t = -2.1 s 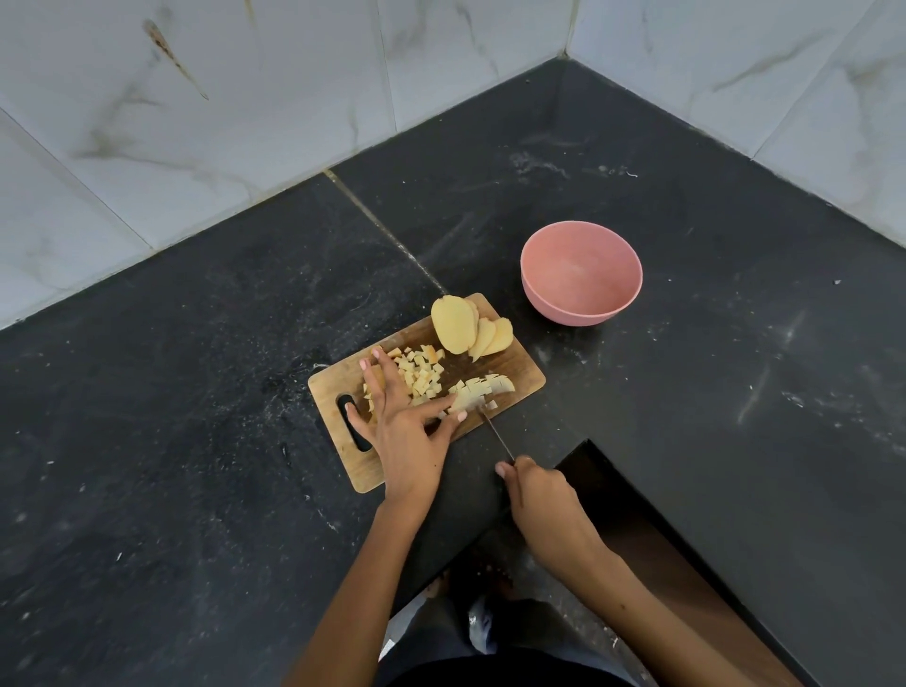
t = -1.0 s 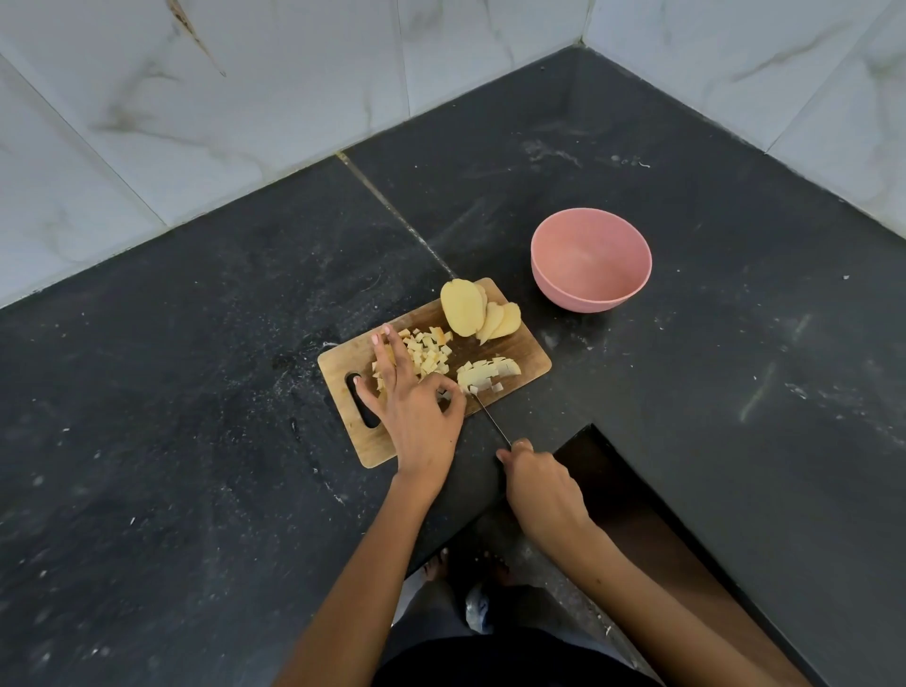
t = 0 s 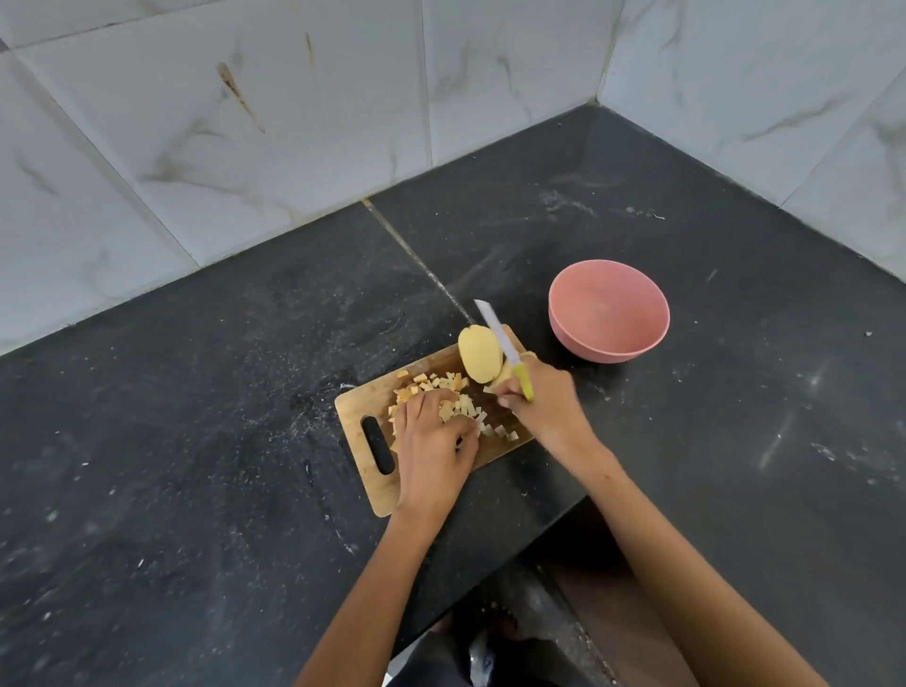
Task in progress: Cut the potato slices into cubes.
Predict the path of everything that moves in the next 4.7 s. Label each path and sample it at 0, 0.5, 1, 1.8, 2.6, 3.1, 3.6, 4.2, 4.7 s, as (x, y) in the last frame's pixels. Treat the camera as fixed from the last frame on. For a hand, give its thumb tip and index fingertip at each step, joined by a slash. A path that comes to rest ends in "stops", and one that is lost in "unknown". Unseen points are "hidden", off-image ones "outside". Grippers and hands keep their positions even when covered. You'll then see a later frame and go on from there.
small knife with yellow handle: (511, 354) (495, 367) (504, 359) (562, 367) (565, 378) (570, 420) (541, 432) (541, 437) (566, 471)
thin pale potato slice: (498, 380) (498, 380) (498, 380) (513, 365) (524, 411) stops
left hand: (474, 433)/(473, 430) (449, 410)/(451, 400) (449, 413)/(456, 400) (522, 370)/(517, 347) (516, 403)/(514, 398) (515, 424)/(524, 410) (524, 438)/(522, 424) (517, 431)/(521, 424) (519, 429)/(520, 423)
right hand: (500, 394)/(504, 383) (484, 406)/(492, 384) (497, 395)/(496, 389) (548, 399)/(549, 401) (535, 410)/(548, 409) (569, 428)/(562, 452) (544, 432)/(547, 453) (543, 446)/(550, 456) (571, 483)/(589, 517)

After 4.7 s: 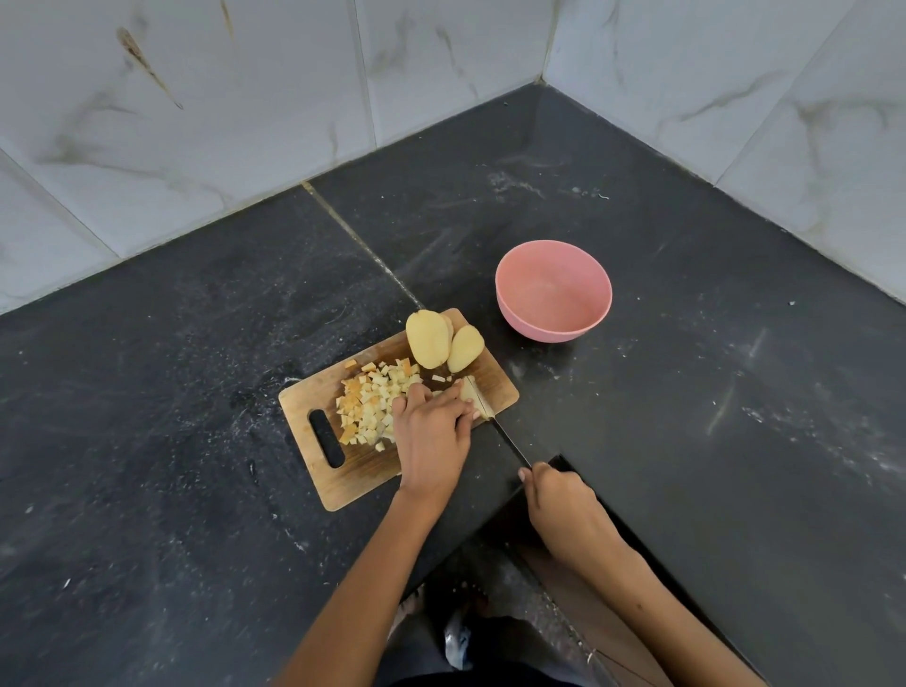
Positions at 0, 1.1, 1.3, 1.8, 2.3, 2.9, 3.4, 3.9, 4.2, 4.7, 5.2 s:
small knife with yellow handle: (517, 452) (490, 415) (506, 438) (529, 440) (547, 434) (507, 411) (518, 435) (497, 416) (508, 443) (494, 419) (509, 443)
left hand: (470, 414)/(471, 407) (462, 410)/(466, 405) (462, 410)/(465, 405) (461, 403)/(470, 385) (481, 404)/(485, 387) (476, 409)/(476, 402) (477, 397)/(478, 399) (469, 407)/(473, 402) (470, 405)/(473, 402) (464, 412)/(468, 409) (463, 411)/(467, 407)
right hand: (522, 462)/(539, 494) (490, 420)/(502, 432) (510, 446)/(524, 462) (532, 450)/(548, 486) (548, 443)/(555, 479) (505, 417)/(514, 447) (519, 446)/(530, 464) (495, 420)/(504, 440) (511, 454)/(522, 473) (492, 426)/(499, 449) (510, 455)/(526, 485)

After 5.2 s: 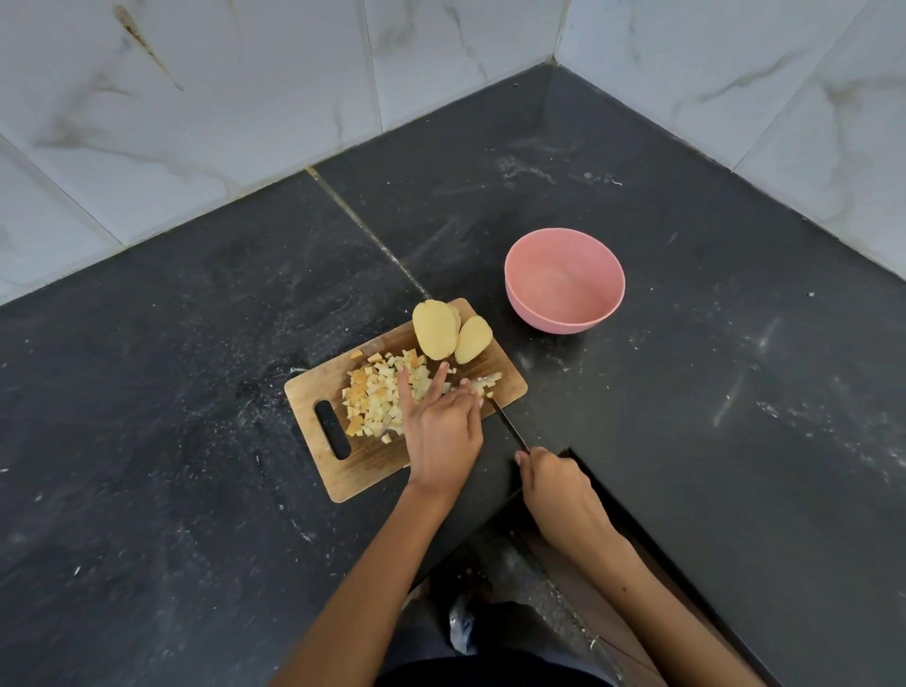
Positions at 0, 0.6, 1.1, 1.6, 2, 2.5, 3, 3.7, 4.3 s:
small knife with yellow handle: (517, 436) (496, 414) (510, 425) (494, 422) (511, 430) (483, 416) (496, 442) (481, 421) (481, 423)
left hand: (471, 403)/(474, 400) (467, 406)/(471, 405) (461, 409)/(465, 412) (463, 405)/(467, 414) (458, 405)/(462, 407) stops
right hand: (518, 448)/(534, 478) (496, 422)/(508, 436) (506, 430)/(519, 463) (494, 434)/(508, 443) (513, 440)/(526, 468) (486, 425)/(497, 437) (499, 453)/(510, 463) (480, 430)/(488, 445) (481, 429)/(492, 441)

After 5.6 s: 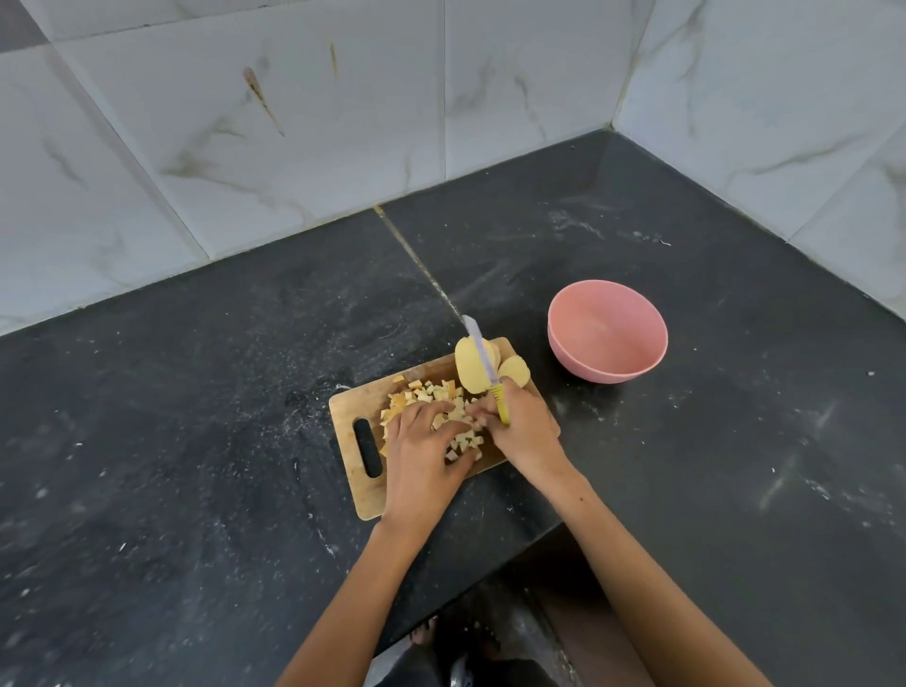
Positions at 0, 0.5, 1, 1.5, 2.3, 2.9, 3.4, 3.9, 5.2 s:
small knife with yellow handle: (490, 373) (484, 379) (504, 375) (567, 392) (516, 373) (566, 386) (548, 392) (557, 401) (528, 425)
potato end slice with skin: (514, 371) (514, 371) (514, 371) (515, 372) (494, 380) (513, 413) (506, 420) (504, 419) (515, 413)
left hand: (472, 459)/(465, 437) (451, 419)/(455, 409) (453, 417)/(456, 406) (527, 388)/(510, 374) (477, 370)/(475, 378) (515, 405)/(506, 420) (451, 419)/(452, 416) (495, 420)/(501, 388) (516, 415)/(517, 384)
right hand: (483, 412)/(486, 395) (467, 427)/(478, 400) (494, 408)/(491, 400) (542, 423)/(554, 429) (509, 406)/(506, 394) (542, 418)/(548, 415) (529, 429)/(536, 421) (543, 420)/(547, 428) (529, 429)/(529, 444)

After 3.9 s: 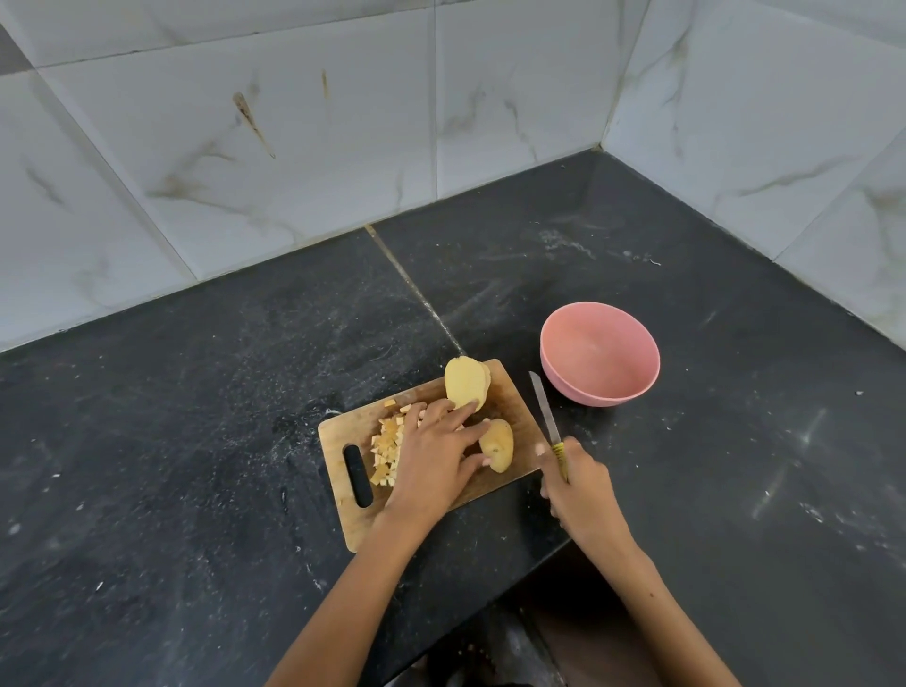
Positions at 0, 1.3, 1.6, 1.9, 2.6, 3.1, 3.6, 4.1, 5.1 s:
small knife with yellow handle: (551, 426) (522, 449) (533, 470) (549, 499) (520, 447) (540, 490) (537, 452) (519, 447) (551, 489)
left hand: (488, 446)/(494, 413) (509, 441)/(510, 409) (510, 437)/(508, 406) (505, 489)/(503, 461) (491, 497)/(498, 451) (498, 493)/(507, 458) (503, 471)/(505, 453) (499, 449)/(514, 414) (502, 449)/(507, 429)
right hand: (537, 446)/(541, 454) (522, 454)/(523, 469) (530, 482)/(536, 502) (547, 511)/(557, 547) (520, 447)/(516, 469) (538, 500)/(546, 525) (536, 460)/(535, 472) (522, 466)/(522, 466) (550, 502)/(554, 524)

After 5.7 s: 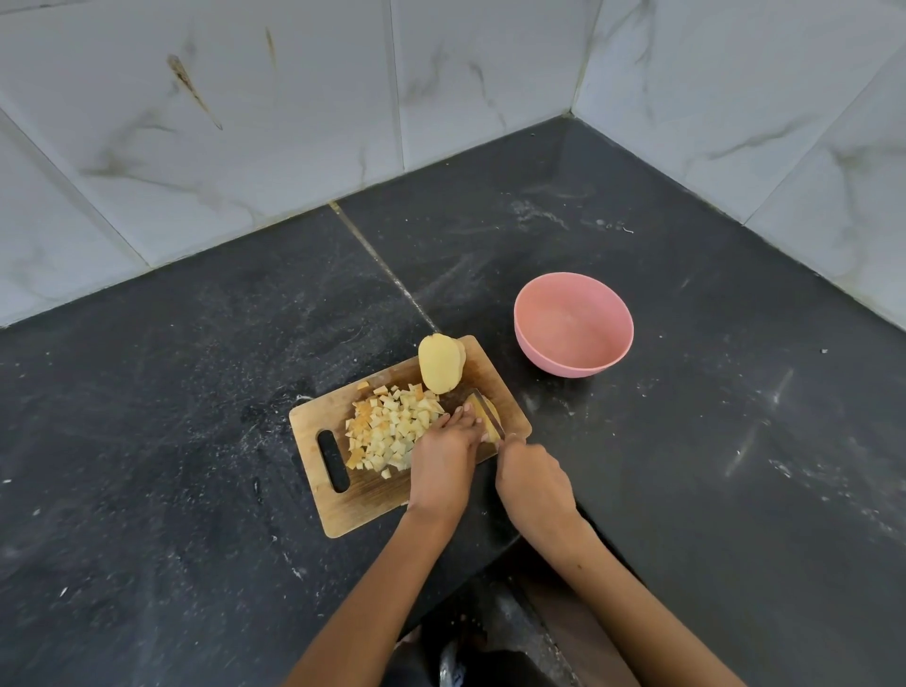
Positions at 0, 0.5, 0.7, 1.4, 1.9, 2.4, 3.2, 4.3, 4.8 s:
small knife with yellow handle: (498, 429) (497, 429) (510, 454) (500, 432) (491, 426) (492, 418) (493, 425) (530, 479) (502, 439)
left hand: (469, 463)/(482, 438) (471, 450)/(484, 428) (475, 444)/(484, 428) (476, 440)/(480, 433) (472, 441)/(478, 437) (475, 451)/(486, 436) (478, 431)/(482, 419) (480, 428)/(480, 410) (477, 449)/(485, 440)
right hand: (504, 445)/(507, 442) (505, 446)/(507, 439) (513, 469)/(523, 479) (497, 439)/(503, 455) (495, 443)/(498, 447) (506, 439)/(506, 430) (502, 444)/(505, 423) (537, 499)/(548, 509) (501, 449)/(510, 449)

